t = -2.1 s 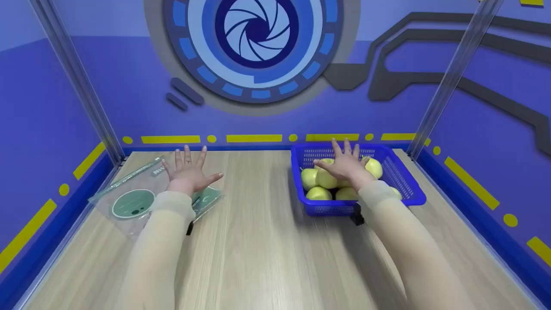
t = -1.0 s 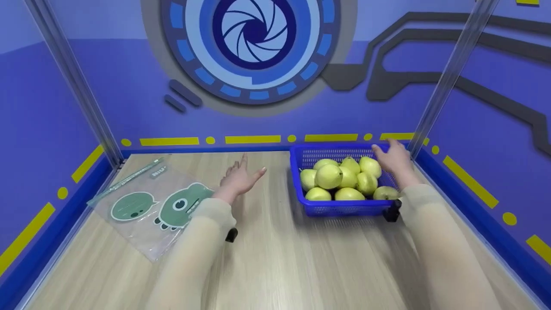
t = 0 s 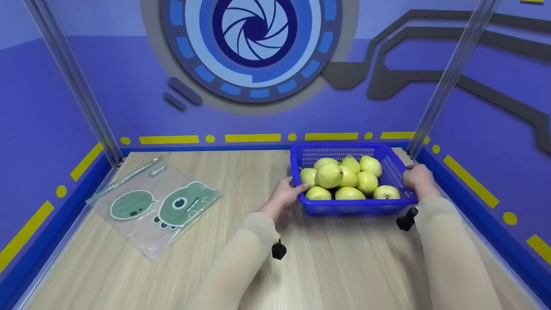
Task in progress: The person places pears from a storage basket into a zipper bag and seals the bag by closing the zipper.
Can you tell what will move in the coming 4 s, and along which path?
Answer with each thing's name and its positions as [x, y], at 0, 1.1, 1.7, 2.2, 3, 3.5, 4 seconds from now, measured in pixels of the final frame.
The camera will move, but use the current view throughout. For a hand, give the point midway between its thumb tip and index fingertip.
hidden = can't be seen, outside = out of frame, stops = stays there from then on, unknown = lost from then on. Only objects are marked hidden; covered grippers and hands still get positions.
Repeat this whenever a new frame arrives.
blue plastic basket: [354, 180] [329, 180] [308, 181] [296, 182] [292, 183] stops
left hand: [306, 185] [278, 187] [258, 189] [246, 191] [241, 192] [226, 186] [173, 197]
right hand: [411, 173] [384, 173] [365, 173] [354, 173] [349, 175] stops

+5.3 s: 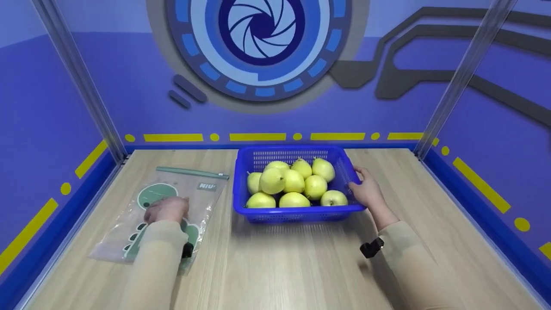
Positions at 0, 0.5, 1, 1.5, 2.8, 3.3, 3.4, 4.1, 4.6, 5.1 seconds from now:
left hand: [181, 209] [185, 223] [177, 214] [200, 201] [213, 209] [204, 200] [204, 199] [208, 195] stops
right hand: [356, 177] [355, 177] [356, 177] [356, 177] [356, 177] [356, 177] [356, 177] [356, 177] [350, 167] [252, 186]

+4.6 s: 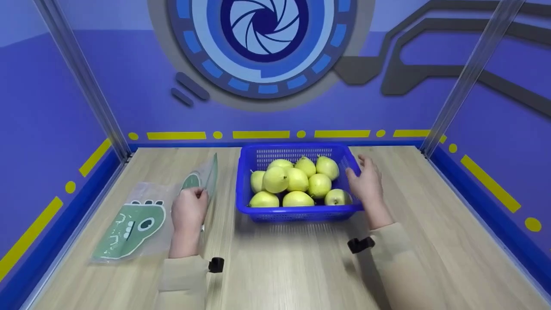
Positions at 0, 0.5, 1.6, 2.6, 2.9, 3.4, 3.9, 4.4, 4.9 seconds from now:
clear zipper bag with green print: [160, 214] [160, 214] [170, 213] [176, 216] [177, 216] [181, 220] [179, 219] stops
left hand: [210, 195] [209, 193] [190, 190] [187, 194] [169, 190] [185, 189] [195, 186] stops
right hand: [355, 165] [255, 185] [227, 196] [232, 198] [240, 197] [237, 197] [235, 195] [239, 193] [266, 175]

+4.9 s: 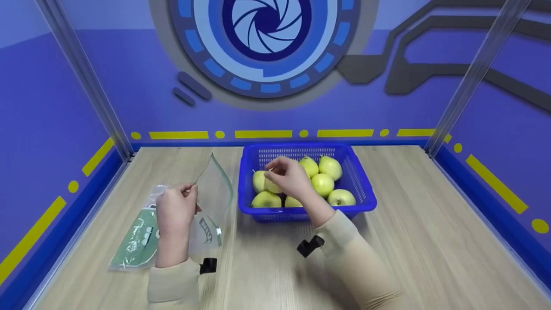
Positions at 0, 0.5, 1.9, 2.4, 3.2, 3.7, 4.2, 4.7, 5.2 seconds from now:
clear zipper bag with green print: [178, 220] [177, 219] [177, 219] [177, 219] [180, 221] [185, 223] [190, 223] stops
yellow pear: [274, 183] [276, 179] [274, 174] [253, 174] [219, 194] [209, 204] [208, 220] stops
right hand: [269, 175] [275, 175] [273, 174] [254, 173] [216, 194] [211, 205] [217, 199] [263, 178] [295, 176]

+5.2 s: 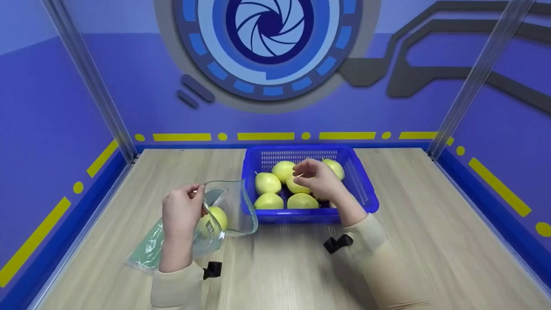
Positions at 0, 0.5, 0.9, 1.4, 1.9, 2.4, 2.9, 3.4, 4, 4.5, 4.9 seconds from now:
yellow pear: [343, 200] [343, 200] [341, 201] [340, 201] [341, 193] [299, 182] [252, 196] [232, 209] [227, 233] stops
right hand: [297, 178] [330, 188] [333, 203] [340, 203] [337, 190] [299, 178] [253, 192] [231, 213] [232, 213] [248, 200] [270, 190]

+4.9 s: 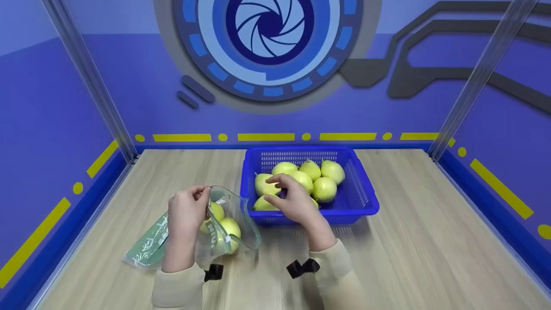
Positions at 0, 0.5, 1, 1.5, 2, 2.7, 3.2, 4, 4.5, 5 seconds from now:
yellow pear: [313, 204] [313, 204] [298, 203] [298, 203] [298, 202] [294, 193] [294, 187] [262, 195] [237, 207] [223, 215]
right hand: [270, 192] [301, 190] [300, 201] [297, 205] [298, 204] [296, 190] [297, 185] [267, 192] [239, 206] [224, 217]

